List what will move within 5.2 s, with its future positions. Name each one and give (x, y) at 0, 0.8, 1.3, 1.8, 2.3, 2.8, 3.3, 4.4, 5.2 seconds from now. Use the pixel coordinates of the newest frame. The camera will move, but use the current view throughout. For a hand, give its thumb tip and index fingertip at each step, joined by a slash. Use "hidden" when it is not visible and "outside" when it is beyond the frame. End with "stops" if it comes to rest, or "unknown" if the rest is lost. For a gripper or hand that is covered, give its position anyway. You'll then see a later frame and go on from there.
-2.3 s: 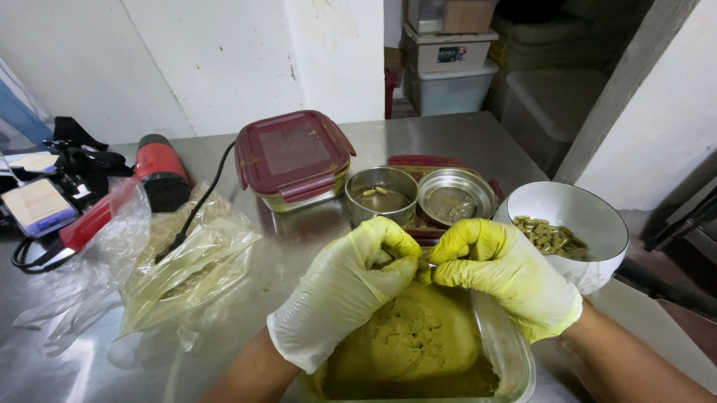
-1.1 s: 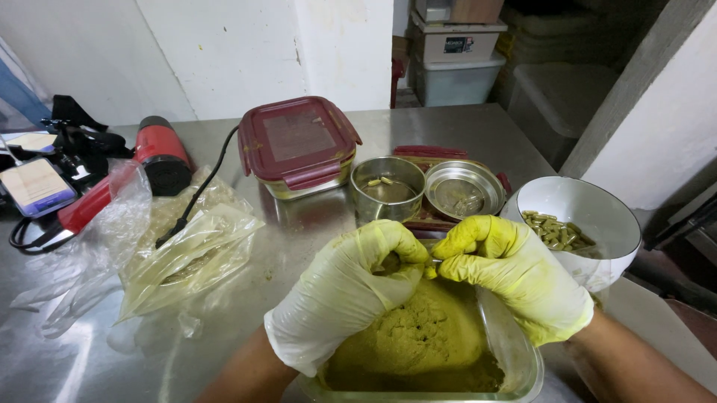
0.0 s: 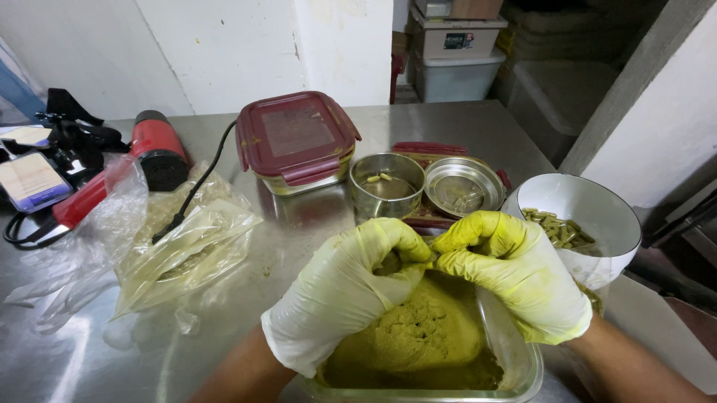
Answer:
small green capsule: (434, 259) (432, 260) (432, 276) hidden hidden hidden hidden hidden hidden
left hand: (416, 275)/(428, 262) (423, 264)/(433, 248) (426, 274)/(434, 262) (381, 168)/(384, 165) (458, 183)/(455, 187) (472, 188)/(458, 184) (456, 262)/(407, 249) (386, 317)/(384, 311) (374, 298)/(375, 298)
right hand: (443, 260)/(442, 247) (438, 273)/(442, 258) (434, 292)/(446, 279) (436, 344)/(423, 327) (450, 339)/(437, 331) (462, 329)/(443, 322) (458, 245)/(423, 248) (454, 253)/(439, 245) (454, 252)/(439, 241)

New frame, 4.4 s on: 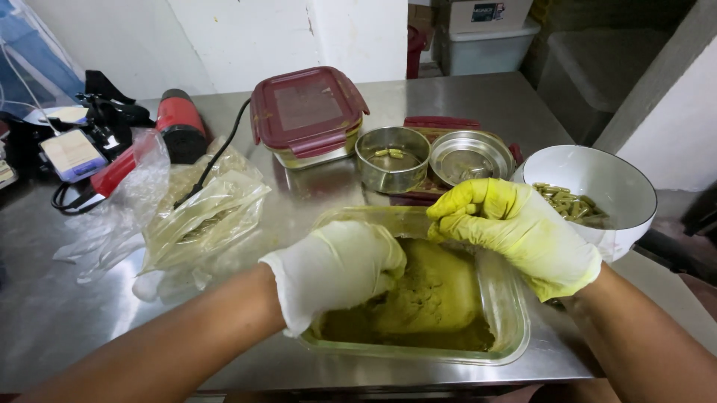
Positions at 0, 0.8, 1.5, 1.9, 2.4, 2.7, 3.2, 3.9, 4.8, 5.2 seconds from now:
small green capsule: hidden hidden hidden hidden hidden (418, 231) (433, 216) (436, 217) (437, 230) hidden
left hand: (385, 285)/(383, 280) (374, 267)/(376, 267) (395, 252)/(401, 253) (397, 271)/(396, 262) (403, 276)/(401, 262) (399, 237)/(412, 223) (422, 220)/(433, 207) (421, 227)/(429, 219) (429, 235)/(430, 229) (384, 168)/(394, 169)
right hand: (447, 222)/(433, 214) (448, 221)/(434, 211) (450, 223)/(437, 209) (449, 222)/(436, 211) (449, 224)/(437, 212) (432, 225)/(432, 207) (446, 225)/(442, 205) (442, 223)/(444, 206) (426, 243)/(438, 227) (419, 262)/(409, 245)

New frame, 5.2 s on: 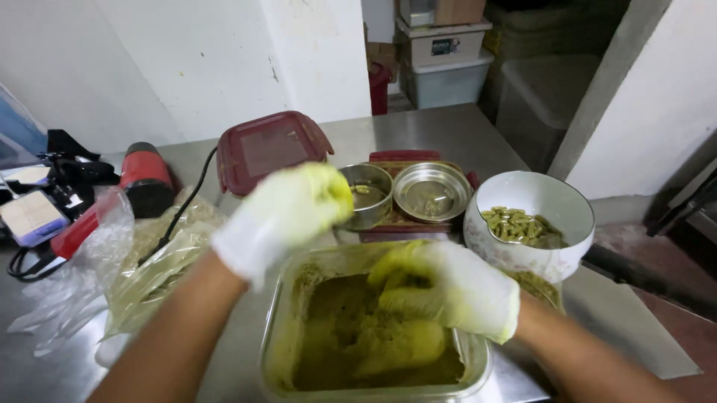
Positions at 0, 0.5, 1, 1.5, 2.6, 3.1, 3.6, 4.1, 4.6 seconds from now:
left hand: (344, 210)/(354, 209) (427, 173)/(431, 182) (440, 185)/(446, 195) (413, 173)/(412, 165) (388, 254)/(381, 256) (357, 338)/(373, 340) (370, 326)/(370, 321) (354, 323)/(358, 319) (374, 302)/(378, 298)
right hand: (381, 302)/(371, 285) (389, 328)/(381, 325) (397, 329)/(390, 317) (398, 274)/(383, 258) (415, 250)/(390, 241) (407, 244)/(390, 252) (409, 244)/(391, 238) (406, 253)/(391, 240) (407, 252)/(391, 238)

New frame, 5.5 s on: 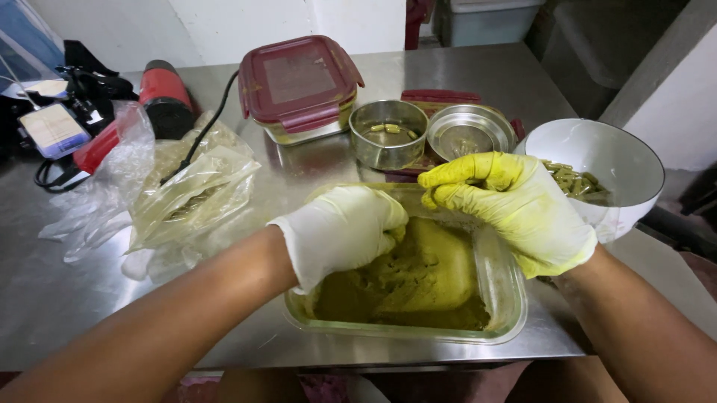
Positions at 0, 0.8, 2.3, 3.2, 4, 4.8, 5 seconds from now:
small green capsule: hidden hidden (428, 189) (429, 190) (431, 207) hidden hidden
left hand: (383, 243)/(390, 240) (401, 241)/(404, 239) (416, 195)/(418, 174) (413, 194)/(423, 177) (418, 210)/(423, 202) (446, 102)/(448, 112) (470, 132)/(474, 133)
right hand: (442, 192)/(427, 179) (442, 193)/(427, 179) (418, 199)/(429, 182) (418, 204)/(427, 182) (423, 224)/(434, 205) (416, 267)/(408, 259) (420, 269)/(412, 259)

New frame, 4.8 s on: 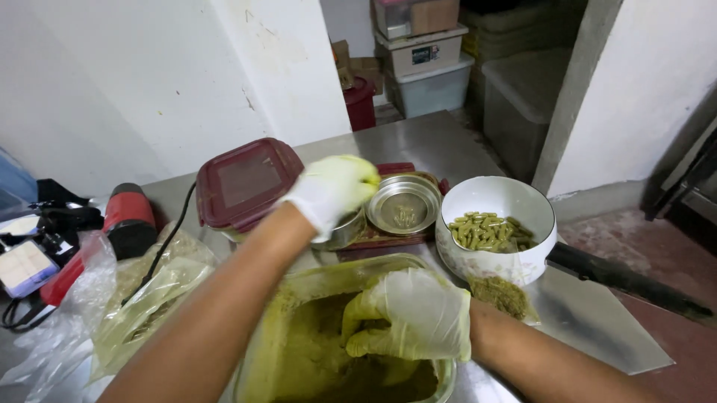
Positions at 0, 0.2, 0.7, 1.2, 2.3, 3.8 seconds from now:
left hand: (368, 184)/(375, 189) (402, 200)/(408, 198) (406, 193)/(403, 189) (337, 279)/(348, 276) (346, 345)/(343, 335) (353, 324)/(355, 313)
right hand: (346, 347)/(346, 338) (348, 349)/(348, 338) (341, 335)/(342, 331) (377, 255)/(363, 241) (352, 269)/(346, 277) (357, 262)/(352, 266)

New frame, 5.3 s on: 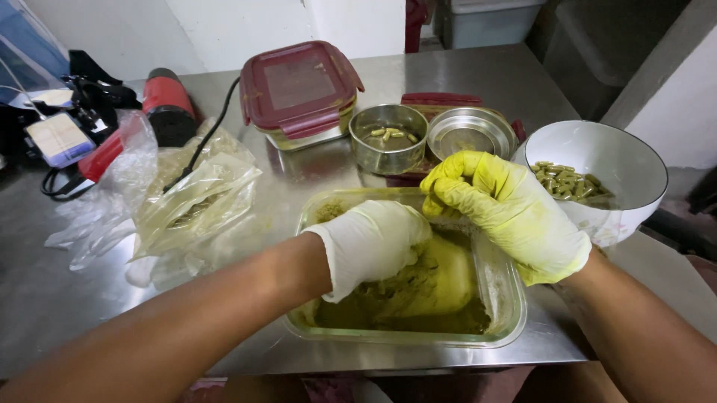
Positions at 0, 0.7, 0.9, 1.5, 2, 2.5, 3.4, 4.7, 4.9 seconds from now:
small green capsule: hidden (411, 217) (417, 193) (420, 197) (423, 199) (426, 218) hidden hidden hidden
left hand: (411, 258)/(412, 248) (400, 223)/(408, 219) (405, 197)/(409, 177) (414, 201)/(412, 183) (410, 205)/(411, 190) (415, 227)/(418, 214) (387, 130)/(389, 130) (446, 164)/(449, 149) (430, 194)/(435, 180)
right hand: (440, 184)/(432, 194) (440, 194)/(433, 184) (422, 201)/(425, 183) (406, 210)/(415, 189) (410, 212)/(420, 192) (420, 227)/(430, 211) (432, 286)/(425, 271) (450, 240)/(436, 222) (437, 187)/(432, 210)

